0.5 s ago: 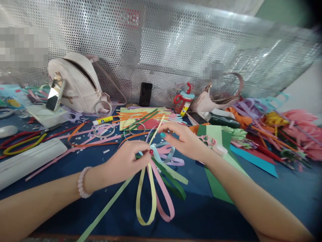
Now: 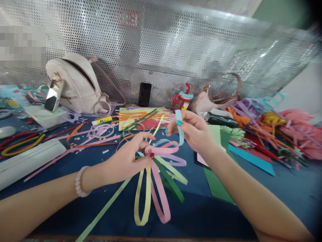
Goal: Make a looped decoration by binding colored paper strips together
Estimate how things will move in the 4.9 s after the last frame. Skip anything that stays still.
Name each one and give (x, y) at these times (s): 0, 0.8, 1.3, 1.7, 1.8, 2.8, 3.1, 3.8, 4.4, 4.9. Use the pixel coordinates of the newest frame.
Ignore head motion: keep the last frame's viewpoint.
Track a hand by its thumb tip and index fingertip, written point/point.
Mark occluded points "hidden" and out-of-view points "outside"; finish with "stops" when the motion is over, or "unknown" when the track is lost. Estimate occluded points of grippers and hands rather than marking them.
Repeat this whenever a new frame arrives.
bunch of looped colored paper strips: (153, 160) (152, 168) (152, 168) (152, 168) (152, 168) (155, 179) (154, 177) (143, 148) (143, 147) (156, 186)
left hand: (149, 155)/(156, 142) (149, 165)/(156, 148) (148, 166)/(157, 149) (151, 161)/(156, 147) (150, 159)/(156, 147) (154, 179)/(160, 167) (153, 178)/(158, 168) (143, 136)/(147, 136) (144, 135)/(147, 141) (156, 177)/(164, 183)
right hand: (176, 125)/(180, 127) (161, 154)/(160, 154) (161, 155)/(161, 156) (160, 157)/(162, 158) (160, 157)/(162, 158) (159, 128)/(156, 129) (168, 110)/(161, 107) (155, 132)/(143, 122) (156, 127)/(154, 130) (164, 115)/(166, 113)

